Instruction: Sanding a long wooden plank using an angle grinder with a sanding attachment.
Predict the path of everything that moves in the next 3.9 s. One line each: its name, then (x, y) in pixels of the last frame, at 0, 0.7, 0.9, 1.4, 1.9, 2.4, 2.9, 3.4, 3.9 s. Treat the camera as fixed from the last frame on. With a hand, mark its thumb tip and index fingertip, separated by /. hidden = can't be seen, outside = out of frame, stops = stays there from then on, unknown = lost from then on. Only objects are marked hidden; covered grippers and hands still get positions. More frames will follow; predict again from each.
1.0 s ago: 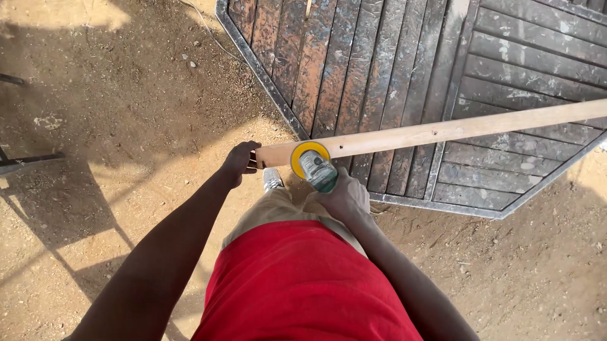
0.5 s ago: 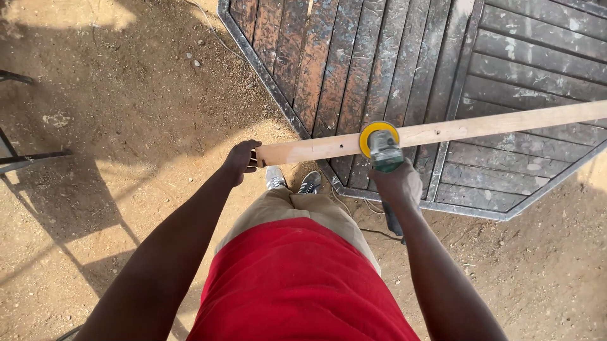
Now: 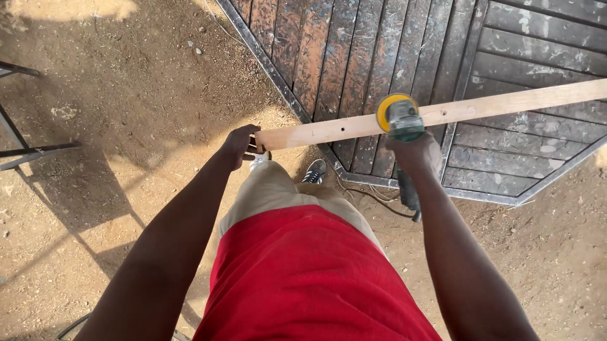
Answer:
angle grinder with yellow sanding disc: (404, 126) (311, 144) (318, 145) (321, 157) (317, 162) (316, 163) (293, 153) (275, 154) (277, 151)
left hand: (261, 128)/(261, 135) (243, 105)/(258, 135) (240, 100)/(258, 135) (238, 99)/(259, 135) (246, 99)/(260, 136) (245, 95)/(259, 135) (240, 94)/(259, 135) (236, 93)/(259, 135) (235, 90)/(255, 133)
right hand: (384, 147)/(407, 145) (291, 162)/(319, 156) (297, 164)/(324, 159) (301, 172)/(327, 169) (298, 180)/(324, 173) (294, 181)/(321, 174) (277, 173)/(304, 163) (266, 174)/(293, 161) (273, 172)/(296, 154)

